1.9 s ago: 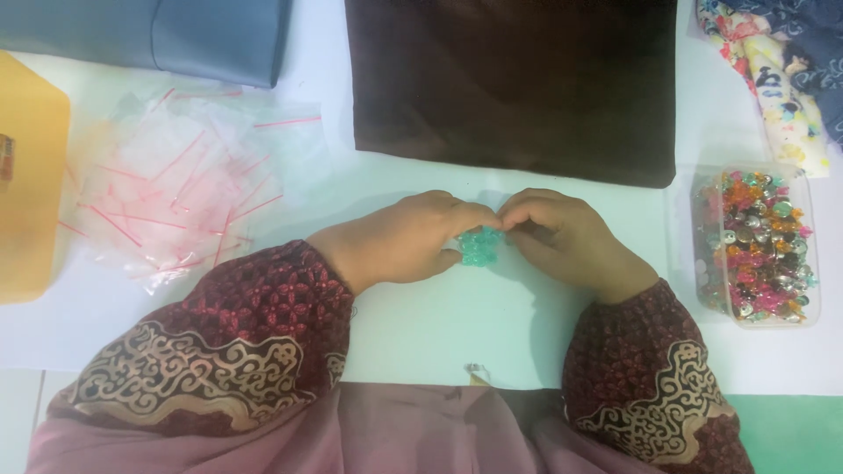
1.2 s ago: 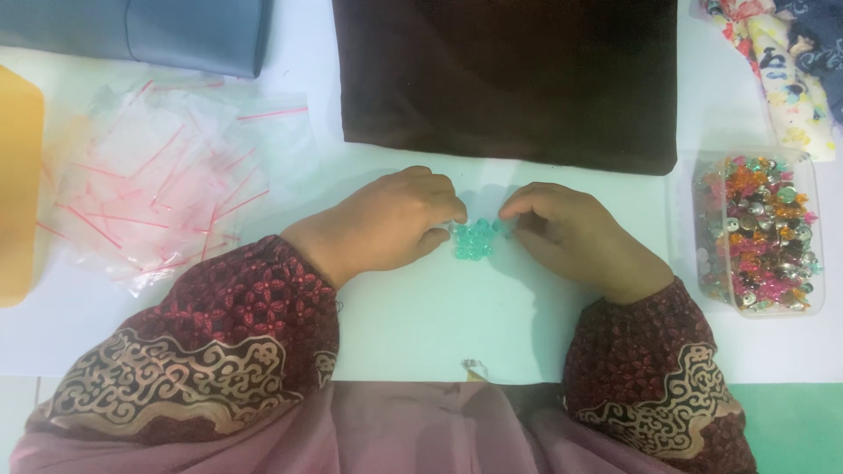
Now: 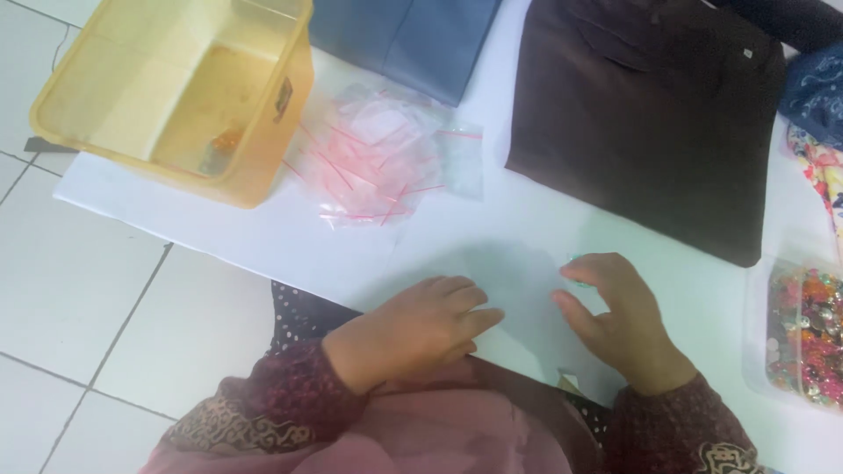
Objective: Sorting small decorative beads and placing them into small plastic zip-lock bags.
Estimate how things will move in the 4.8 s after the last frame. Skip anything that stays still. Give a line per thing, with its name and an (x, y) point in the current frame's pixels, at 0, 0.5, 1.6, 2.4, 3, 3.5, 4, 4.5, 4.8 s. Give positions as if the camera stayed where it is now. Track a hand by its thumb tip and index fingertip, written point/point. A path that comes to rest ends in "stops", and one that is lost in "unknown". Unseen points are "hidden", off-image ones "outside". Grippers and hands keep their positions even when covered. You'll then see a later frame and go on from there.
small clear zip-lock bag: hidden hidden (600, 150) (641, 185) (611, 207) (603, 195) (594, 197) (591, 190) (587, 196)
small clear zip-lock bag: hidden hidden (553, 133) (487, 120) (483, 98) stops
left hand: (473, 346)/(495, 314) (378, 258)/(376, 204) (529, 128)/(529, 125) (529, 112)/(541, 81) (601, 227)/(607, 208) (588, 211)/(586, 209) (610, 219)/(611, 222) (602, 227)/(604, 221) (607, 234)/(599, 224)
right hand: (556, 290)/(565, 271) (419, 177)/(402, 154) (621, 147)/(604, 148) (670, 195)/(676, 179) (620, 234)/(636, 210) (603, 224)/(613, 212) (594, 230)/(603, 210) (608, 229)/(603, 219) (596, 232)/(599, 236)

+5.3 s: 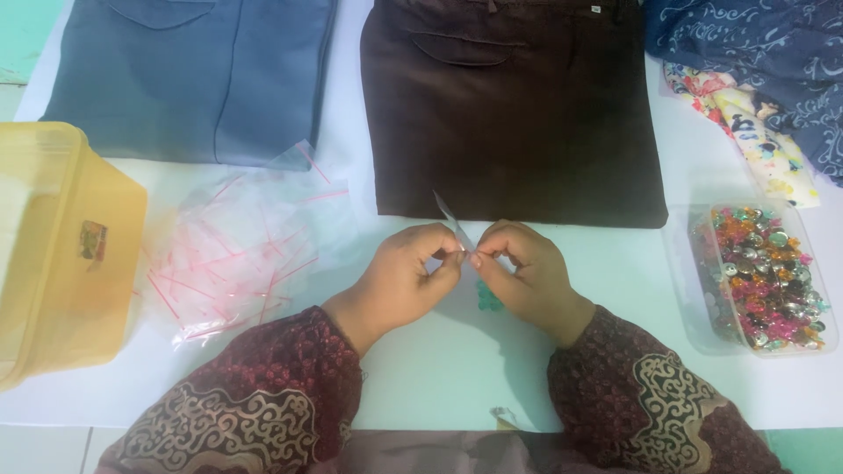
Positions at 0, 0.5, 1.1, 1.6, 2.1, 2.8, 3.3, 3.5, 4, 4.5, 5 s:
small clear zip-lock bag: (456, 229) (465, 236) (466, 233) (474, 239) (459, 248) (457, 261) (456, 272) (457, 272) (438, 247) (443, 250) (456, 268)
left hand: (458, 253)/(454, 257) (457, 264)/(453, 274) (437, 222)/(430, 215) (480, 273)/(485, 207) (469, 266)/(474, 215) (474, 282)/(482, 232) (474, 292)/(480, 237) (477, 290)/(479, 241) (461, 276)/(452, 214) (468, 278)/(457, 214) (477, 299)/(477, 238)
right hand: (475, 256)/(479, 264) (492, 247)/(493, 247) (502, 238)/(511, 235) (496, 243)/(505, 241) (480, 253)/(495, 250) (467, 272)/(455, 267) (470, 287)/(456, 260) (472, 302)/(452, 265) (504, 261)/(497, 255) (514, 277)/(514, 272) (497, 275)/(496, 249)

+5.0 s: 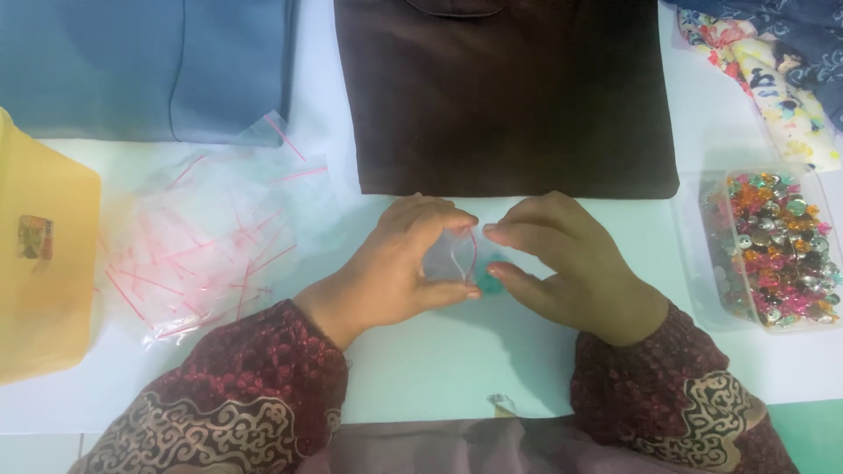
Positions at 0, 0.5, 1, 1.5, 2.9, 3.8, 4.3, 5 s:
small clear zip-lock bag: (448, 255) (397, 205) (453, 267) (420, 223) (421, 219) (462, 269) (410, 199) (424, 227)
left hand: (472, 288)/(470, 222) (420, 237)/(404, 168) (482, 300)/(476, 233) (456, 251)/(431, 179) (455, 248)/(437, 186) (480, 296)/(482, 236) (443, 225)/(417, 170) (447, 247)/(434, 196)
right hand: (493, 263)/(491, 236) (530, 278)/(541, 287) (505, 270)/(504, 263) (506, 265)/(503, 258) (507, 271)/(504, 264) (506, 285)/(515, 259) (434, 253)/(421, 248) (504, 220)/(490, 217)

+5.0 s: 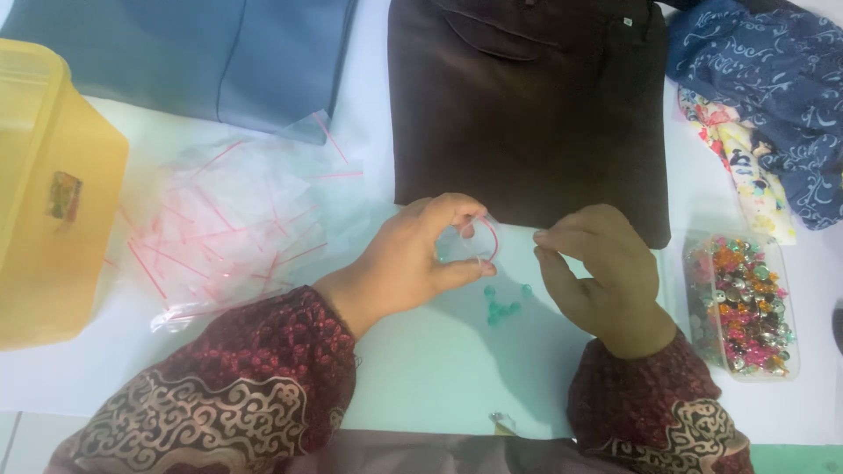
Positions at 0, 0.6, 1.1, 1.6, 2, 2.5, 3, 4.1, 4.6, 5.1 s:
small clear zip-lock bag: (465, 241) (465, 241) (474, 259) (469, 248) (484, 277) (464, 230) (480, 277) (479, 276) (477, 260) (473, 259)
bunch of teal beads: (502, 305) (502, 305) (502, 305) (502, 305) (502, 305) (502, 305) (502, 305) hidden hidden (457, 266)
left hand: (483, 263)/(482, 214) (480, 264)/(481, 214) (480, 283)/(489, 233) (483, 272)/(485, 218) (490, 297)/(504, 247) (482, 265)/(476, 205) (492, 306)/(492, 252) (484, 298)/(493, 247) (497, 289)/(497, 231) (480, 283)/(486, 232)
right hand: (543, 245)/(535, 242) (528, 280)/(527, 281) (527, 268)/(534, 254) (482, 295)/(490, 296) (517, 290)/(521, 284) (519, 320)/(508, 300) (529, 290)/(541, 280) (520, 289)/(528, 277) (490, 315)/(495, 301) (533, 276)/(530, 277)

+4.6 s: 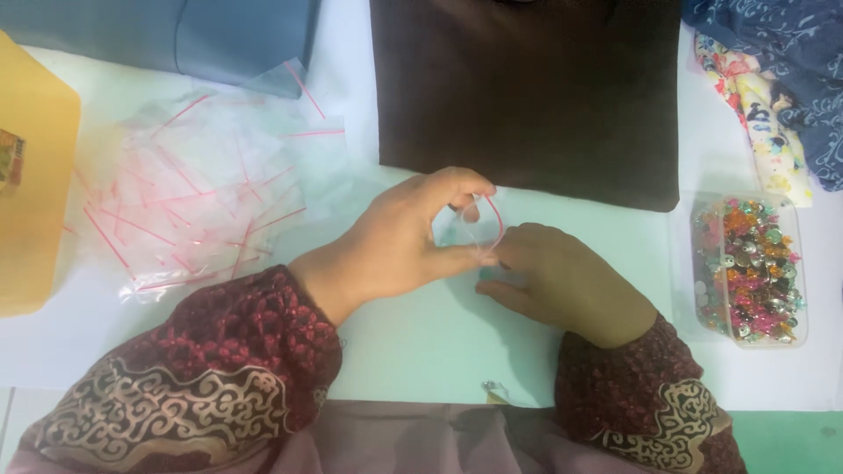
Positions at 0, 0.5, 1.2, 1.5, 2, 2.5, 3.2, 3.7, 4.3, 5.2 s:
small clear zip-lock bag: (469, 224) (465, 224) (451, 194) (459, 198) (637, 93) (649, 127) (688, 102) (712, 24) (684, 59) outside
bunch of teal beads: hidden (449, 233) (434, 208) (437, 212) (492, 205) (602, 192) (661, 171) (642, 101) (648, 103) (654, 73)
left hand: (490, 255)/(491, 192) (473, 250)/(480, 194) (476, 228)/(467, 170) (481, 233)/(479, 174) (647, 137)/(668, 56) (649, 130)/(654, 77) (645, 166)/(657, 54) (620, 110)/(635, 76) (622, 33)/(631, 59) (620, 111)/(665, 28)
right hand: (485, 284)/(490, 269) (530, 241)/(526, 241) (509, 301)/(491, 286) (525, 234)/(510, 236) (675, 169)/(782, 85) (711, 95)/(733, 71) outside/(822, 43) (703, 65)/(684, 73) (683, 87)/(669, 88) (617, 122)/(652, 90)

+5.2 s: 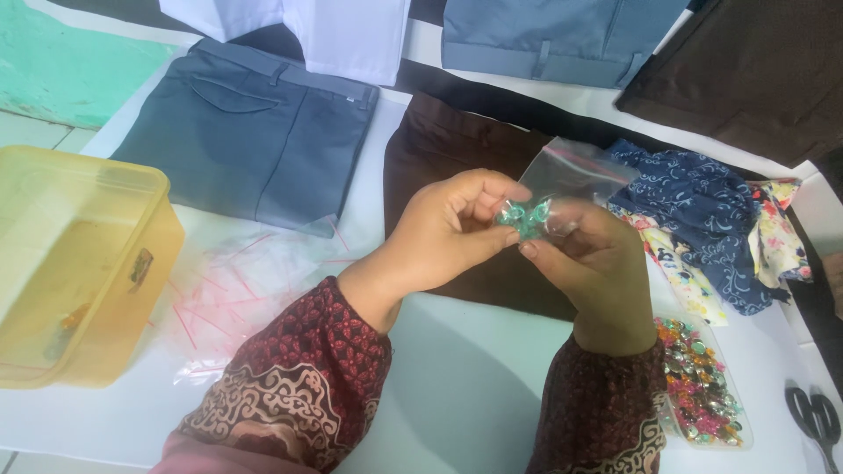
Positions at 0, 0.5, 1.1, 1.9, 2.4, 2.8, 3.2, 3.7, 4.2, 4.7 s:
small clear zip-lock bag: (560, 191) (551, 191) (525, 199) (527, 202) (531, 219) (511, 242) (511, 240) (508, 246) (510, 252) (512, 241)
bunch of teal beads: (526, 219) (524, 224) (511, 227) (512, 236) (515, 243) (506, 255) (502, 257) (500, 258) (502, 263) (505, 255)
left hand: (518, 235)/(529, 201) (524, 230)/(532, 208) (512, 207)/(517, 198) (508, 214)/(514, 199) (512, 209)/(522, 196) (498, 212)/(507, 199) (509, 221)/(514, 205) (502, 221)/(512, 204) (493, 229)/(514, 213) (497, 220)/(510, 216)
right hand: (522, 242)/(536, 227) (525, 236)/(540, 205) (530, 224)/(535, 204) (524, 225)/(529, 205) (547, 214)/(544, 215) (533, 226)/(538, 217) (519, 228)/(530, 210) (512, 233)/(526, 214) (522, 235)/(533, 212) (548, 223)/(548, 218)

